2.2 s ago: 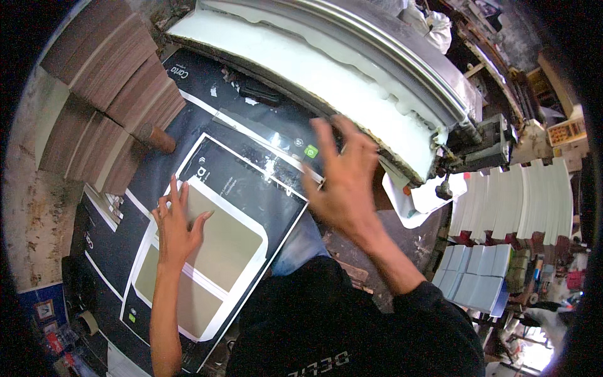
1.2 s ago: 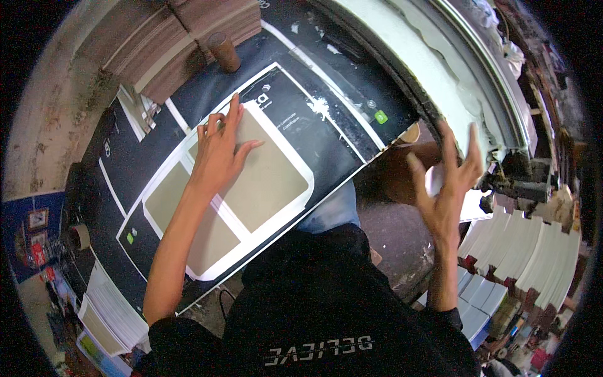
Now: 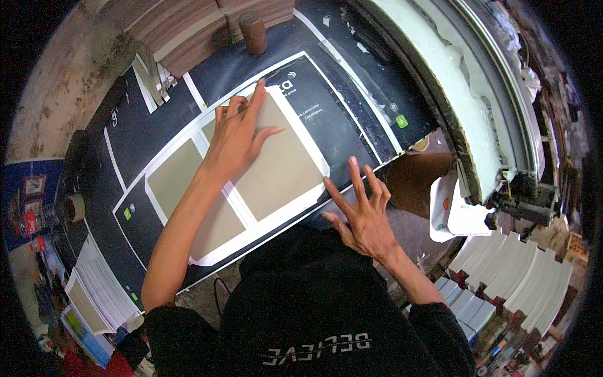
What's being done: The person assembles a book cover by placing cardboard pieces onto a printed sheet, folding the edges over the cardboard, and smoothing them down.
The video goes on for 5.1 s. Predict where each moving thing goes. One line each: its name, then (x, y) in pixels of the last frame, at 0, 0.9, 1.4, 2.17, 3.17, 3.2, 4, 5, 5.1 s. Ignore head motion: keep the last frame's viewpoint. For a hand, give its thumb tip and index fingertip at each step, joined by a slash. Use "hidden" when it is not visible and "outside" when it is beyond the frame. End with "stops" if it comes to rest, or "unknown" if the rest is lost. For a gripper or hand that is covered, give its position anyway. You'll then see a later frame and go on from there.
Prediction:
book cover (white sheet with two cardboard panels): (237, 177) (224, 184) (215, 181) (220, 180) (219, 179) (218, 179) (224, 179) stops
left hand: (276, 129)/(261, 82) (178, 199)/(167, 182) (189, 221)/(172, 196) (188, 220)/(172, 196) (184, 224)/(174, 205) (184, 224)/(173, 206) (184, 225)/(175, 209) (116, 131)/(98, 97) (116, 130)/(98, 93)
right hand: (328, 216)/(327, 184) (260, 260)/(243, 234) (240, 267)/(214, 255) (239, 274)/(214, 257) (173, 187)/(162, 166) (173, 188)/(161, 167) (169, 198)/(158, 174) (335, 85)/(354, 62) (336, 84)/(354, 61)

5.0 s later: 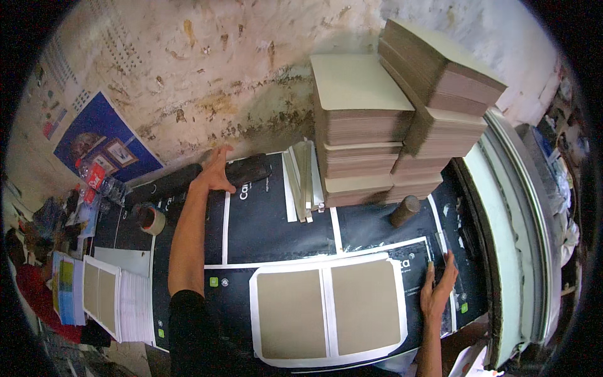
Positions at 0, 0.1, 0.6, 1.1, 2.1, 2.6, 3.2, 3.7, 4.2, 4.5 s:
right hand: (432, 267)/(451, 251) (433, 267)/(452, 251) (433, 264)/(458, 253) (430, 264)/(456, 251) (241, 204)/(247, 170) (242, 210)/(235, 180) (247, 211)/(261, 163) (248, 210)/(252, 156) (245, 207)/(249, 158) (253, 206)/(255, 167)

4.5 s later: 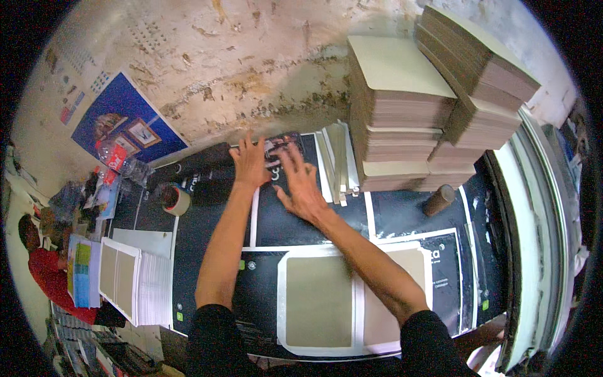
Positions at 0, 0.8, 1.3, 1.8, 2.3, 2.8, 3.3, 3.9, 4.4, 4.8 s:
left hand: (262, 175)/(261, 138) (259, 178)/(256, 138) (257, 168)/(260, 135) (288, 273)/(269, 252) (298, 273)/(285, 255) (301, 271)/(282, 252) (303, 271)/(284, 250) (303, 271)/(284, 254) (288, 263)/(284, 256) (284, 262)/(283, 256)
right hand: (278, 189)/(282, 149) (452, 267)/(455, 266) (451, 260)/(459, 245) (410, 274)/(414, 268) (309, 264)/(301, 250) (299, 250)/(294, 247) (298, 250)/(294, 248) (303, 255)/(295, 250) (313, 264)/(295, 255) (315, 273)/(297, 259)

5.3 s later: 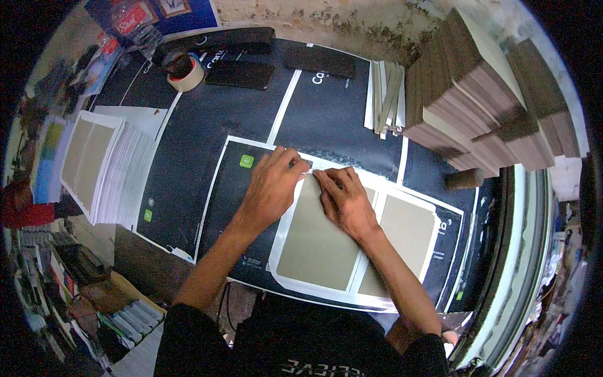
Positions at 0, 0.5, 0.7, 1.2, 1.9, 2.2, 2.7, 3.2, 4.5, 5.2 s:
left hand: (302, 176)/(305, 167) (299, 173)/(304, 165) (296, 174)/(303, 165) (294, 181)/(301, 165) (311, 208)/(314, 190) (296, 180)/(297, 159) (295, 176)/(297, 150) (306, 188)/(307, 159) (313, 200)/(306, 164) (307, 196)/(309, 160)
right hand: (325, 197)/(319, 172) (325, 194)/(318, 173) (322, 195)/(314, 173) (320, 194)/(314, 173) (329, 195)/(329, 150) (327, 199)/(317, 156) (323, 195)/(317, 154) (325, 194)/(325, 151) (320, 195)/(329, 153) (344, 221)/(350, 203)

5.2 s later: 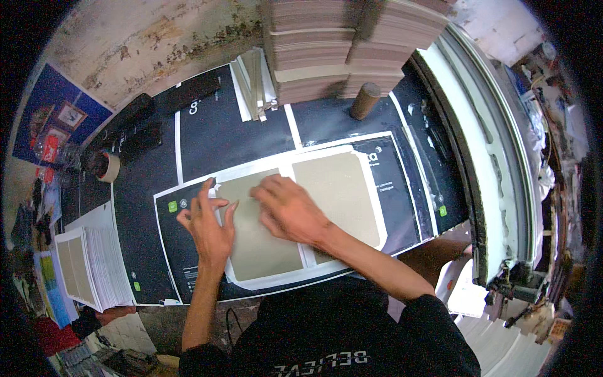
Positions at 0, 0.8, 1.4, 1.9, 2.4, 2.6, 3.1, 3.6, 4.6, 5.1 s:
book cover (white sheet with two cardboard panels): (301, 213) (294, 213) (294, 214) (294, 221) (293, 221) (295, 219) (297, 224) (295, 220) (292, 221) (299, 223)
left hand: (231, 207)/(211, 179) (312, 196)/(290, 157) (313, 196)/(298, 170) (305, 227)/(298, 165) (304, 223)/(271, 154) (283, 232)/(263, 156) (263, 233)/(238, 184) (261, 234)/(196, 182) (256, 232)/(199, 192) (254, 234)/(208, 189)
right hand: (265, 211)/(257, 194) (344, 188)/(355, 136) (328, 198)/(324, 156) (327, 194)/(327, 168) (286, 211)/(286, 154) (286, 214)/(286, 161) (271, 212)/(266, 158) (259, 226)/(251, 170) (247, 215)/(226, 173) (252, 229)/(233, 186)

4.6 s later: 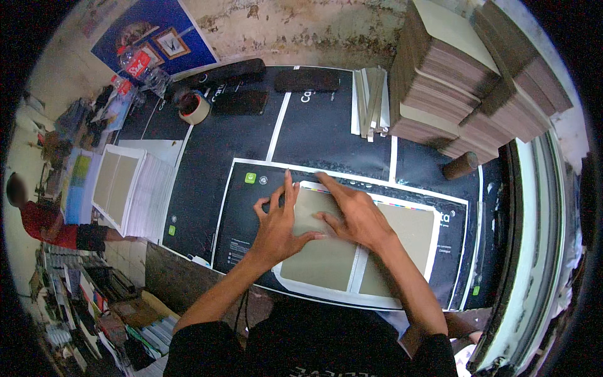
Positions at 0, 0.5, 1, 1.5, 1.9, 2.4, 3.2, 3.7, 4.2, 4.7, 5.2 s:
book cover (white sheet with two cardboard panels): (359, 243) (362, 247) (363, 247) (360, 247) (358, 245) (362, 243) (367, 246) (376, 197) (359, 258) (360, 258) (356, 266)
left hand: (320, 237)/(288, 177) (318, 238)/(297, 178) (320, 239)/(294, 183) (318, 236)/(310, 183) (313, 233)/(310, 187) (381, 231)/(390, 196) (413, 225)/(409, 205) (244, 133)/(293, 125) (289, 228)/(270, 207) (408, 253)/(416, 220) (407, 255)/(417, 217)
right hand: (322, 219)/(322, 172) (320, 232)/(320, 186) (327, 231)/(334, 196) (326, 228)/(335, 194) (373, 239)/(412, 201) (388, 237)/(429, 195) (489, 259)/(469, 234) (438, 245)/(442, 232) (427, 215)/(442, 218) (437, 267)/(451, 248) (430, 245)/(433, 233)

